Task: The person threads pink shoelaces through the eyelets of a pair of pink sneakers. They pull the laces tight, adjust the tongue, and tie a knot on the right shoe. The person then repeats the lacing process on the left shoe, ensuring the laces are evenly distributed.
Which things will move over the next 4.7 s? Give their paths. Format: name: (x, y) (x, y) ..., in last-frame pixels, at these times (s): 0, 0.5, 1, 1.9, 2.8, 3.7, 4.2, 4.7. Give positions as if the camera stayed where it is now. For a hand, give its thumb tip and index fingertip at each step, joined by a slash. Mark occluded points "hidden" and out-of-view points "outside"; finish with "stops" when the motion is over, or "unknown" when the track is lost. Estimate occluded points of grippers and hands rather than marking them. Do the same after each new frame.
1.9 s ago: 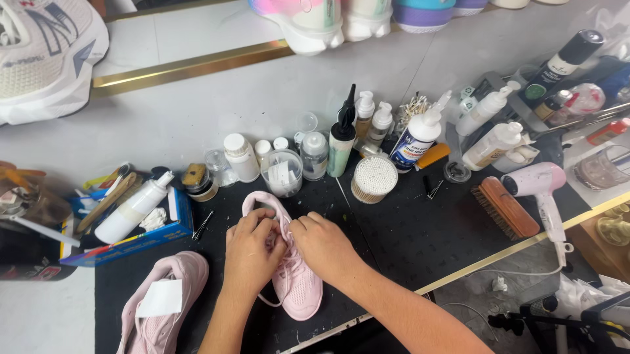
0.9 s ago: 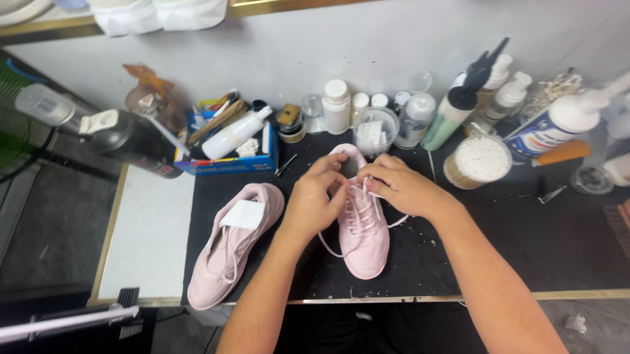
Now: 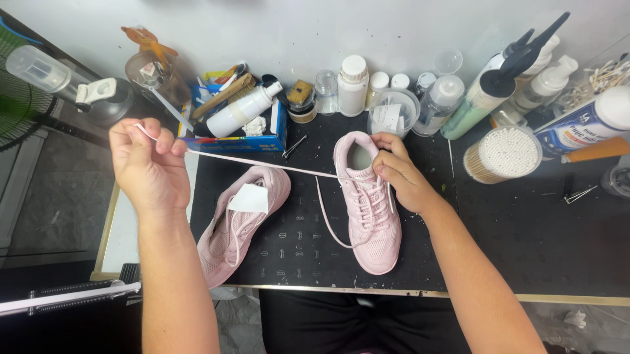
pink shoelace: (320, 175) (344, 208) (363, 211) (345, 220) (364, 207) (352, 216) (355, 211) (377, 184)
left hand: (127, 125)/(135, 125) (337, 163)/(336, 154) (371, 181)/(370, 181) (277, 140)/(296, 134) (308, 204)/(308, 181) (341, 191)/(337, 187) (346, 188)/(343, 183) (350, 189)/(355, 180)
right hand: (379, 168)/(375, 174) (373, 213)/(387, 163) (353, 228)/(384, 167) (369, 230)/(379, 215) (401, 189)/(399, 160) (364, 191)/(362, 182) (358, 191)/(355, 179) (419, 164)/(419, 163)

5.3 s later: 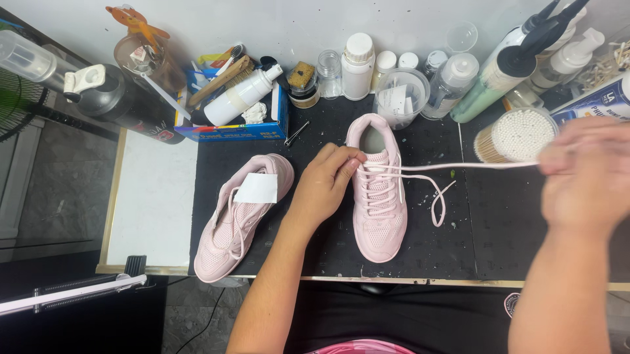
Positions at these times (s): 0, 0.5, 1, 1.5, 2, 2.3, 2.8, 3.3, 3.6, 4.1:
pink shoelace: (413, 169) (381, 178) (376, 181) (391, 180) (394, 179) (383, 189) (407, 193) (423, 218) (400, 196) (400, 193)
left hand: (358, 165)/(361, 159) (359, 180)/(362, 170) (366, 176)/(363, 168) (364, 157)/(372, 150) (371, 151)/(370, 150) (383, 154)/(374, 150) (383, 163)/(383, 149) (389, 210)/(398, 206) (321, 191)/(325, 191) (382, 174)/(386, 153)
right hand: (576, 142)/(575, 148) (384, 180)/(398, 169) (395, 173)/(396, 163) (414, 156)/(422, 149) (409, 153)/(414, 145) (385, 186)/(393, 173) (445, 191)/(452, 175) (454, 188)/(466, 189) (456, 194)/(458, 182) (412, 168)/(407, 158)

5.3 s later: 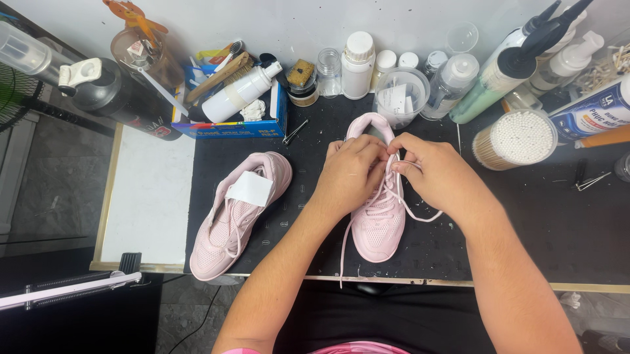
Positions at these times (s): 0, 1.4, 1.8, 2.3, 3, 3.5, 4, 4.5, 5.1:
pink sneaker: (378, 189) (375, 187) (372, 189) (384, 185) (389, 181) stops
pink shoelace: (386, 193) (363, 158) (386, 194) (386, 194) (390, 184) (380, 184) (368, 147) (371, 133) (384, 159)
left hand: (386, 166)/(386, 155) (274, 125)/(272, 134) (393, 154)/(367, 161) (388, 155)/(390, 157) (367, 171)/(362, 172) (386, 209)/(376, 208) (332, 130)/(341, 144) (343, 88)/(339, 84) (366, 136)/(374, 134)
right hand: (399, 169)/(393, 152) (388, 153)/(382, 149) (348, 233)/(399, 168) (372, 224)/(416, 158) (390, 223)/(396, 215) (347, 261)/(345, 248) (363, 232)/(367, 226) (362, 232)/(367, 230) (361, 233)/(366, 232)

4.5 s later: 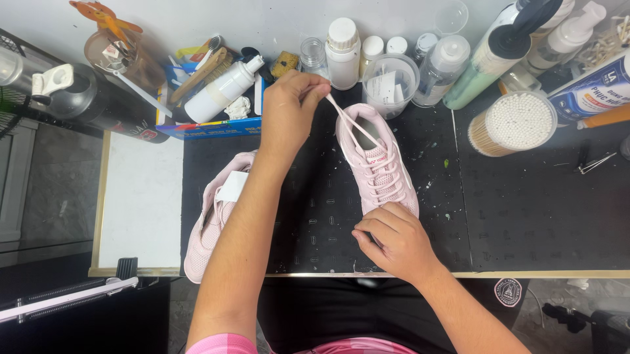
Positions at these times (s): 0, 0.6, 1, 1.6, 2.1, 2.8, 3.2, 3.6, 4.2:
pink shoelace: (356, 133) (372, 158) (362, 134) (395, 120) (391, 138) (378, 173) (382, 179) stops
left hand: (329, 84)/(324, 80) (355, 133)/(364, 130) (334, 105)/(337, 92) (394, 95)/(390, 84) (363, 146)/(372, 141) (345, 142)/(348, 133) (348, 163)/(369, 145) (344, 151)/(357, 137) (348, 162)/(363, 149)
right hand: (355, 232)/(360, 230) (355, 234)/(359, 232) (359, 233)/(362, 230) (390, 130)/(400, 95) (409, 128)/(408, 116) (361, 139)/(365, 145) (400, 149)/(393, 130) (385, 165)/(370, 144) (384, 161)/(383, 147)

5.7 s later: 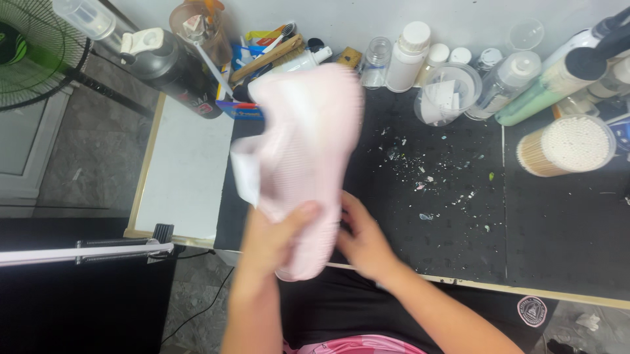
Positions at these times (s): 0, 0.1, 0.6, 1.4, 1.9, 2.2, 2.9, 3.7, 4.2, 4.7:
pink sneaker with paper tag: (303, 167) (371, 166) (422, 191) (426, 188) (424, 187) (424, 187) (424, 187) (424, 187) (424, 187) (415, 188)
pink shoelace: (270, 202) (270, 202) (270, 202) (437, 185) (454, 157) (578, 168) (473, 189) (420, 216) (463, 227) (452, 217)
left hand: (312, 208)/(290, 155) (379, 207)/(335, 150) (415, 208)/(384, 168) (414, 166)/(410, 152) (329, 122)/(333, 126) (396, 159)/(394, 148) (469, 209)/(496, 213) (271, 132)/(275, 123) (415, 245)/(415, 252) (389, 232)/(357, 237)
right hand: (332, 226)/(340, 192) (396, 192)/(378, 181) (414, 207)/(438, 158) (443, 200)/(449, 194) (501, 207)/(509, 181) outside (468, 295)/(443, 262) (553, 257)/(550, 263) (447, 240)/(444, 203) (413, 239)/(412, 211)

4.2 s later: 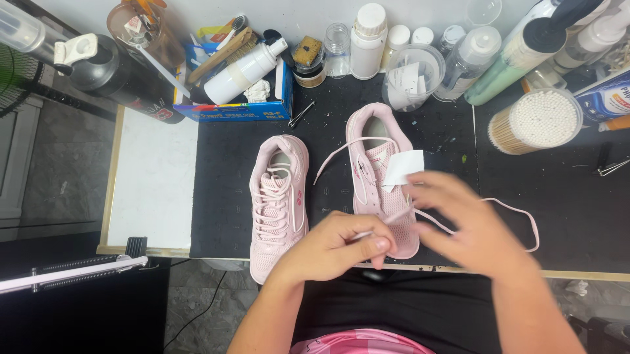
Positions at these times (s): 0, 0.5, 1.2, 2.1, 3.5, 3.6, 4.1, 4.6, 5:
pink shoelace: (428, 217) (420, 207) (381, 198) (377, 216) (380, 206) (382, 208) (388, 206) (383, 213) (382, 214)
left hand: (383, 240)/(385, 247) (359, 228)/(328, 238) (366, 213)/(357, 203) (367, 220)/(362, 216) (373, 225)/(368, 214) (375, 228)/(371, 217) (380, 217)/(386, 204) (376, 213)/(377, 201) (381, 219)/(378, 206)
right hand: (418, 230)/(411, 193) (385, 232)/(381, 204) (390, 214)/(396, 209) (385, 220)/(389, 209) (387, 216)/(384, 210) (390, 215)/(386, 209) (395, 212)/(391, 196) (391, 215)/(389, 208) (391, 208)/(386, 197)

